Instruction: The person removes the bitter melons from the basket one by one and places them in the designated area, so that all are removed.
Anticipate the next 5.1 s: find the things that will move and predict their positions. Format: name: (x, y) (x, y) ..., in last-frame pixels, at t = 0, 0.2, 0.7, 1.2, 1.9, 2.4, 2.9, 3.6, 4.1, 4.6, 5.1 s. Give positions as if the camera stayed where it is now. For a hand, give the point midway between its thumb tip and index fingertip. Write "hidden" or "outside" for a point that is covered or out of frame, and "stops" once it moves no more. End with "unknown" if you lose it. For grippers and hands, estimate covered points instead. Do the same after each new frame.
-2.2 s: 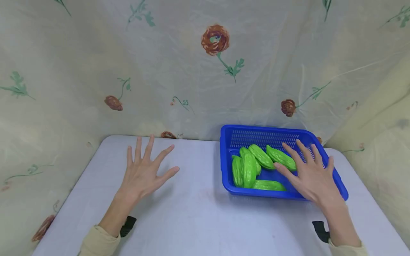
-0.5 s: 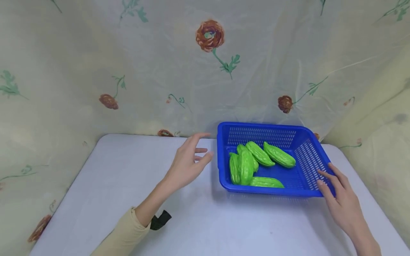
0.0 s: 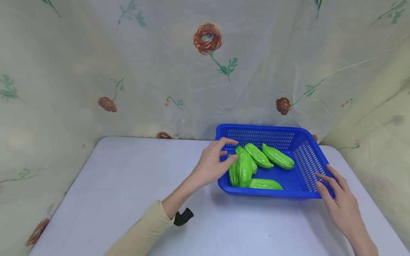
green bitter melon: (245, 169) (245, 169) (245, 170) (246, 169) (242, 163) (220, 157) (199, 152) stops
left hand: (239, 148) (244, 149) (251, 154) (252, 157) (246, 150) (221, 144) (202, 141) (206, 143) (208, 143) (206, 145) (204, 144)

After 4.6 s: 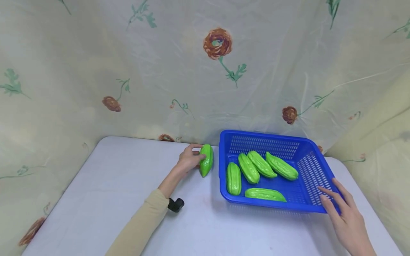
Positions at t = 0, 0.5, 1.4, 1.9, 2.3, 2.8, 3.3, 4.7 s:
green bitter melon: (265, 195) (265, 195) (265, 195) (265, 195) (265, 195) (265, 195) (265, 195) (264, 173)
left hand: (208, 149) (207, 148) (229, 138) (257, 148) (276, 165) (281, 173) (274, 179) (262, 165)

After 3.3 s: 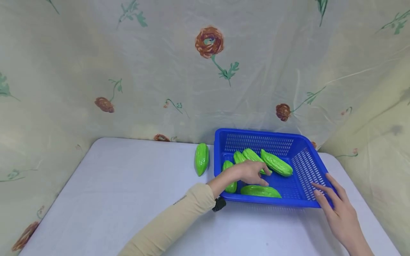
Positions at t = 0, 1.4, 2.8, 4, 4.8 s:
green bitter melon: (261, 192) (258, 170) (185, 153) stops
left hand: (269, 176) (257, 162) (187, 148) (190, 152) (193, 148)

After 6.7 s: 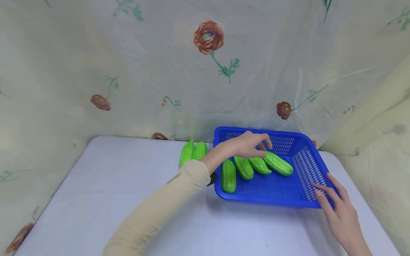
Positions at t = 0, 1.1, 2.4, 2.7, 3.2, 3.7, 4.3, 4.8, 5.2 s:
green bitter melon: (258, 164) (258, 164) (260, 165) (261, 163) (261, 164) (266, 154) (267, 153) (257, 152) (238, 149)
left hand: (269, 151) (270, 150) (261, 157) (260, 152) (260, 152) (264, 143) (270, 147) (258, 147) (239, 143)

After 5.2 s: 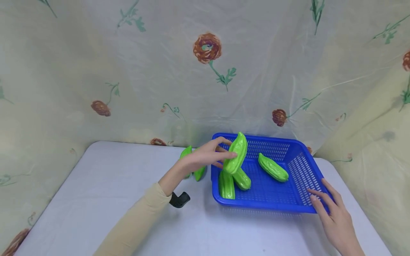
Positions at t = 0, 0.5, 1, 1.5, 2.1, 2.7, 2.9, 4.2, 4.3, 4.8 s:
green bitter melon: (236, 154) (189, 147) (169, 154) (172, 160) stops
left hand: (237, 148) (192, 141) (174, 147) (175, 151) (176, 153) (179, 145) (186, 145) (252, 161) (255, 160) (262, 161)

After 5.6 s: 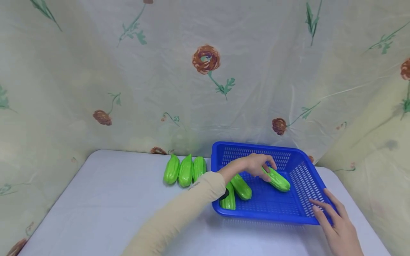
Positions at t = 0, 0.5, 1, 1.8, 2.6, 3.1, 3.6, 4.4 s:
green bitter melon: (240, 186) (240, 186) (241, 178) (243, 166) (206, 161) (164, 160) (159, 167) (160, 168)
left hand: (272, 173) (262, 181) unknown

